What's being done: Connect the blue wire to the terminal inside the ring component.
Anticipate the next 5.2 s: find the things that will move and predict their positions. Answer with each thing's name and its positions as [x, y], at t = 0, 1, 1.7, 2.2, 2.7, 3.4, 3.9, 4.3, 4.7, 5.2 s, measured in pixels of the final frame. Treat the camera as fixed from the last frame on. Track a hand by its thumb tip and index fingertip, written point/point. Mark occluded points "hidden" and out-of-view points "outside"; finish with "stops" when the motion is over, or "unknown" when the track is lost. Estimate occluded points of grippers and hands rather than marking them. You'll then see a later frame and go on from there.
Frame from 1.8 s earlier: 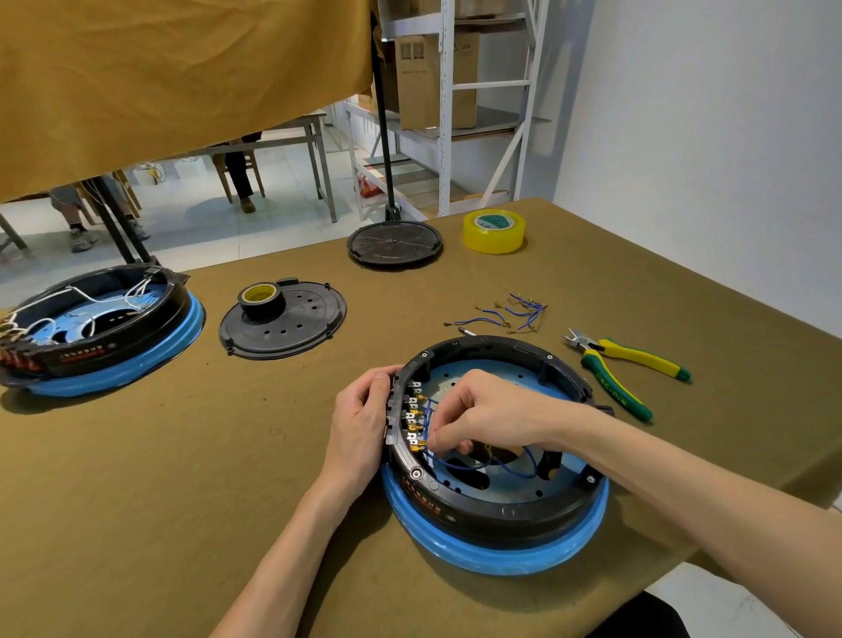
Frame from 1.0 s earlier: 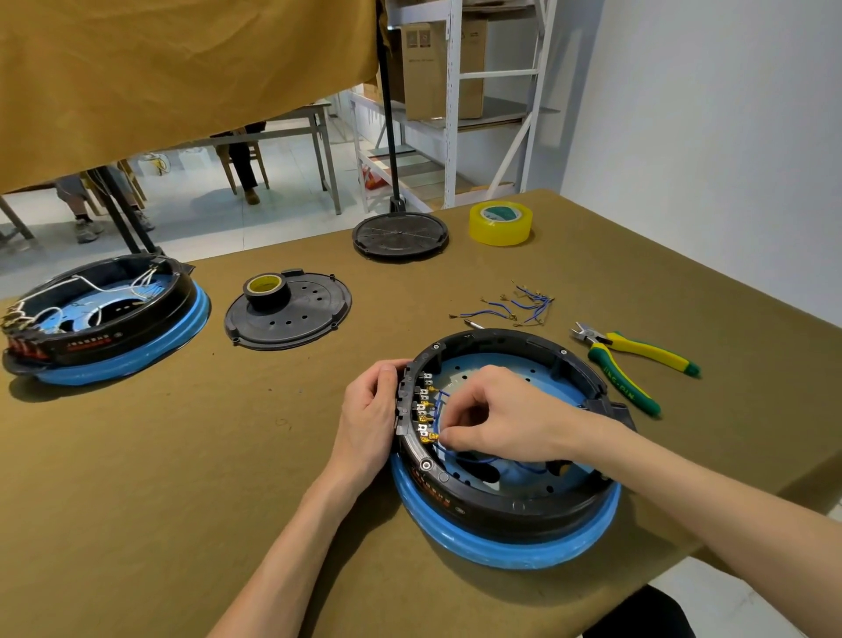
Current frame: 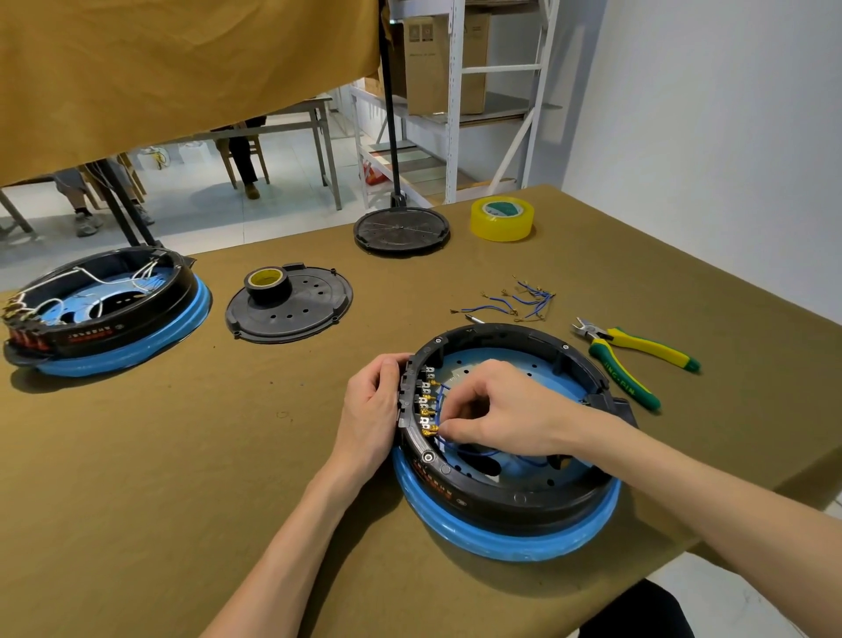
blue wire with metal ends: [485, 306] [485, 306] [485, 306] [485, 306] [478, 304] [480, 291] [451, 356] [448, 364] [449, 364] [463, 374]
left hand: [392, 355]/[422, 359] [389, 355]/[422, 357] [387, 358]/[419, 361] [392, 357]/[420, 358] [393, 361]/[420, 360] [390, 355]/[412, 349] [414, 340]/[418, 326] [440, 354]/[439, 340] [437, 364]/[440, 347] [393, 351]/[415, 344]
right hand: [437, 425]/[443, 442] [429, 422]/[436, 432] [424, 423]/[426, 427] [442, 356]/[447, 363] [498, 307]/[494, 308] [481, 303]/[474, 308] [463, 367]/[454, 375] [456, 360]/[439, 370] [455, 365]/[444, 372] [459, 376]/[459, 385]

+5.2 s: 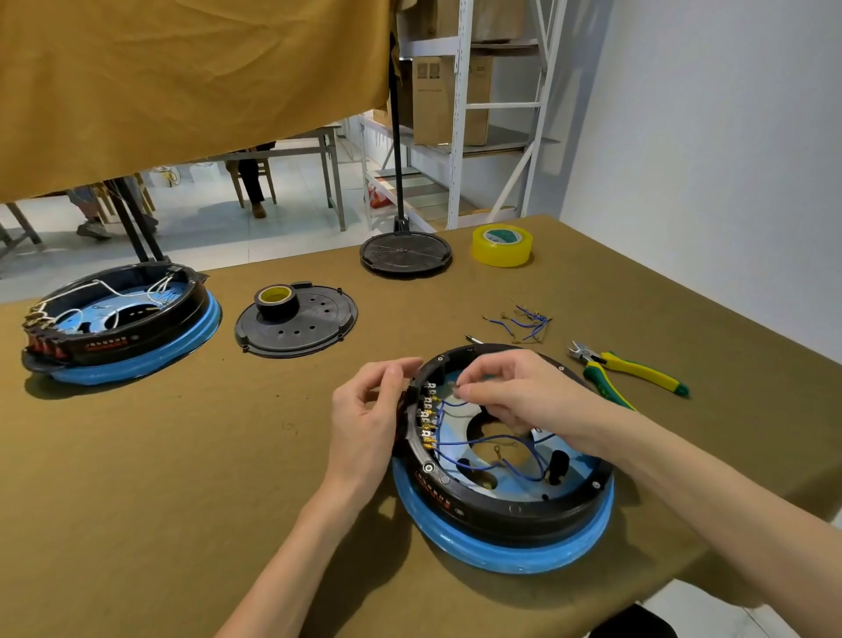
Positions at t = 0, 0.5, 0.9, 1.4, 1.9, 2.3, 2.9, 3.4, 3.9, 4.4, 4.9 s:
blue wire with metal ends: [463, 391] [448, 419] [453, 423] [461, 419] [461, 421] [447, 409] [526, 406] [503, 396] [543, 404] [541, 406] [553, 421]
left hand: [398, 367]/[418, 361] [402, 383]/[410, 365] [404, 384]/[414, 367] [404, 384]/[414, 369] [405, 384]/[422, 364] [411, 383]/[421, 365] [487, 362]/[501, 365] [529, 393]/[534, 402] [562, 405]/[568, 408] [562, 406]/[569, 408] [568, 409]/[565, 416]
right hand: [459, 392]/[460, 401] [449, 420]/[451, 430] [441, 420]/[442, 434] [440, 420]/[444, 436] [438, 419]/[442, 433] [448, 402]/[451, 414] [511, 369]/[492, 378] [575, 360]/[553, 363] stops

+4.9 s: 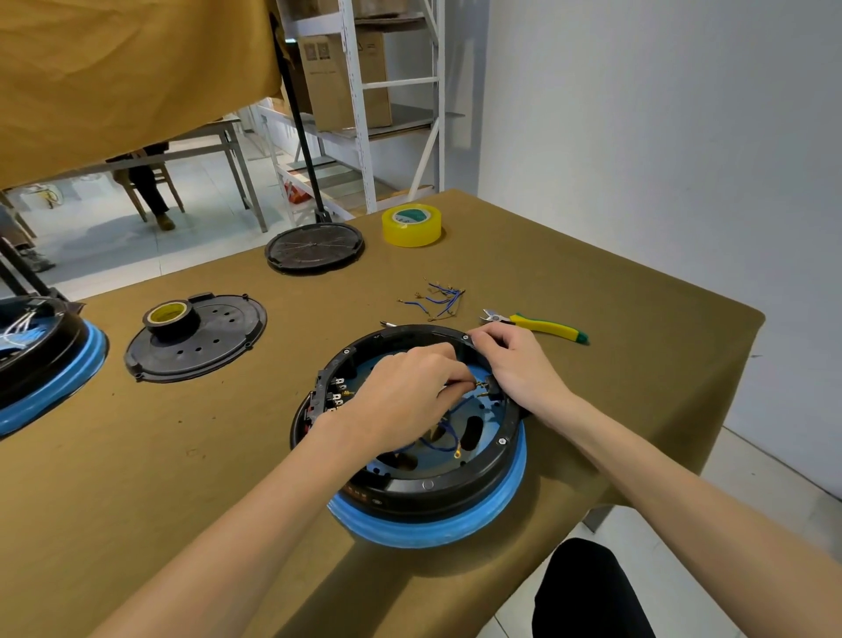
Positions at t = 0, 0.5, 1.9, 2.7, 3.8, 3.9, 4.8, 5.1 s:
blue wire with metal ends: [463, 391] [461, 391] [458, 396] [452, 386] [422, 379] stops
blue wire with metal ends: [416, 304] [416, 304] [416, 304] [416, 304] [416, 304] [416, 304] [390, 306] [398, 323]
left hand: [472, 377]/[474, 383] [467, 374]/[474, 379] [470, 376]/[476, 398] [471, 386]/[476, 388] [403, 326]/[411, 324] [368, 334]/[381, 324] [358, 310]/[361, 294] [377, 313]/[378, 305]
right hand: [476, 330]/[462, 338] [477, 330]/[462, 339] [475, 330]/[462, 340] [473, 331]/[459, 342] [471, 331]/[459, 343] [472, 313]/[462, 323] [406, 316]/[404, 324] [412, 333]/[411, 337]

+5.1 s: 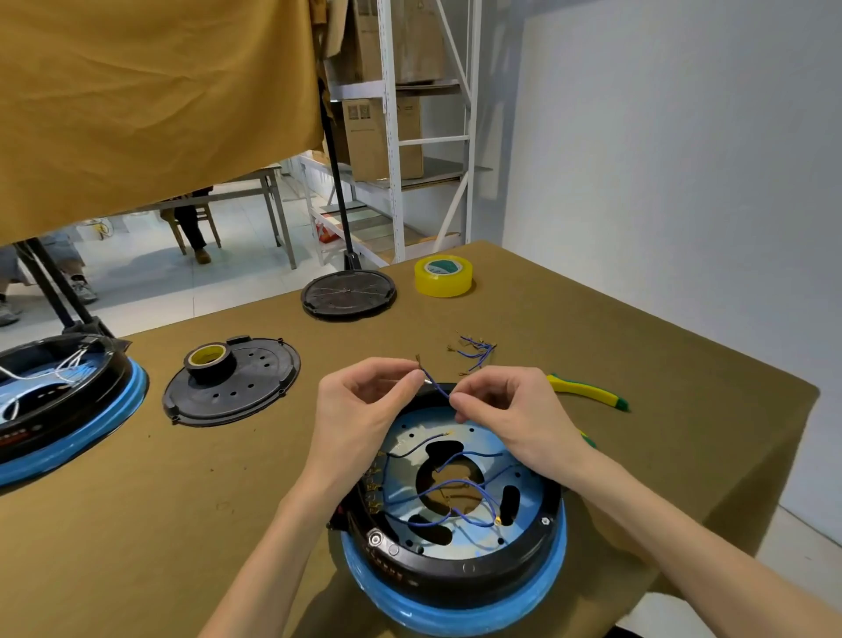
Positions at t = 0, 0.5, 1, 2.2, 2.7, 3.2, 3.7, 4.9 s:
blue wire with metal ends: [439, 385] [449, 391] [427, 438] [394, 477] [395, 472] [397, 471] [411, 421] [498, 462]
left hand: [420, 375]/[421, 368] [426, 373]/[432, 365] [370, 405]/[381, 406] [350, 439]/[364, 425] [350, 440]/[363, 425] [349, 439]/[363, 425] [396, 419]/[400, 403] [510, 452]/[513, 427]
right hand: [453, 396]/[452, 401] [461, 396]/[458, 396] [434, 428]/[421, 435] [385, 480]/[393, 489] [386, 478]/[392, 488] [389, 471]/[390, 483] [407, 415]/[394, 420] [521, 386]/[495, 393]

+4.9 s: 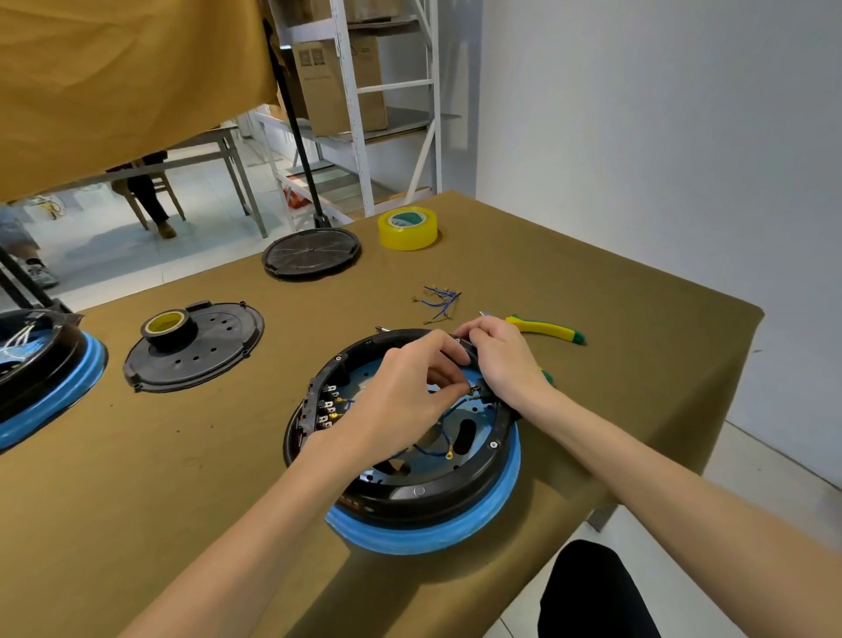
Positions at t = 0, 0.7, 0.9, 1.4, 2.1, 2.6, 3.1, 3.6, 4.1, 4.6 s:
black and blue ring housing: [409, 441] [407, 441] [407, 441] [409, 440] [408, 440] [410, 440] [412, 441] [405, 458] [402, 470] [412, 457]
yellow and green pliers: [537, 329] [537, 329] [537, 329] [537, 329] [537, 329] [537, 329] [537, 329] [537, 329] [537, 329] [521, 340]
blue wire with metal ends: hidden hidden hidden hidden hidden hidden hidden [433, 398] [406, 409] [385, 413]
blue wire with metal ends: [455, 399] [453, 404] [455, 404] [458, 399] [445, 388] [451, 403] [448, 387] [443, 408] [425, 424] [411, 399]
left hand: [465, 387]/[466, 364] [464, 385]/[460, 357] [467, 387]/[462, 358] [467, 388]/[458, 366] [467, 385]/[471, 386] [460, 381]/[458, 392] [463, 383]/[473, 384] [436, 366]/[450, 363] [325, 387]/[351, 358] [323, 378]/[351, 353]
right hand: [478, 327]/[454, 336] [475, 324]/[452, 335] [475, 324]/[452, 334] [475, 325]/[452, 336] [476, 324]/[453, 336] [477, 324]/[453, 335] [476, 326]/[453, 334] [426, 328]/[420, 346] [458, 375]/[456, 384] [483, 319]/[501, 297]

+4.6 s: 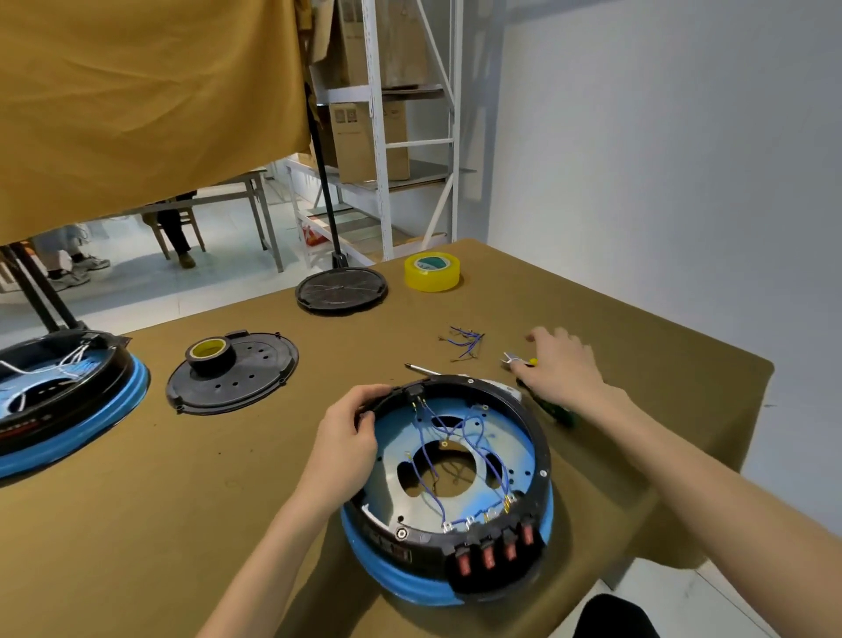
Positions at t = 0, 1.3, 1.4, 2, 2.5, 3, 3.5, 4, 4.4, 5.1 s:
black and blue ring housing: [447, 488] [451, 466] stops
yellow and green pliers: [541, 381] [451, 416] [449, 418] [422, 427] [413, 426] [411, 426] [407, 423] [407, 421] [406, 422] [396, 423]
right hand: [511, 359]/[527, 339] [442, 434]/[464, 397] [440, 438]/[462, 402] [415, 445]/[451, 419] [405, 441]/[442, 415] [404, 438]/[442, 412] [402, 434]/[438, 409] [403, 432]/[429, 405] [405, 436]/[432, 421] [402, 428]/[427, 404]

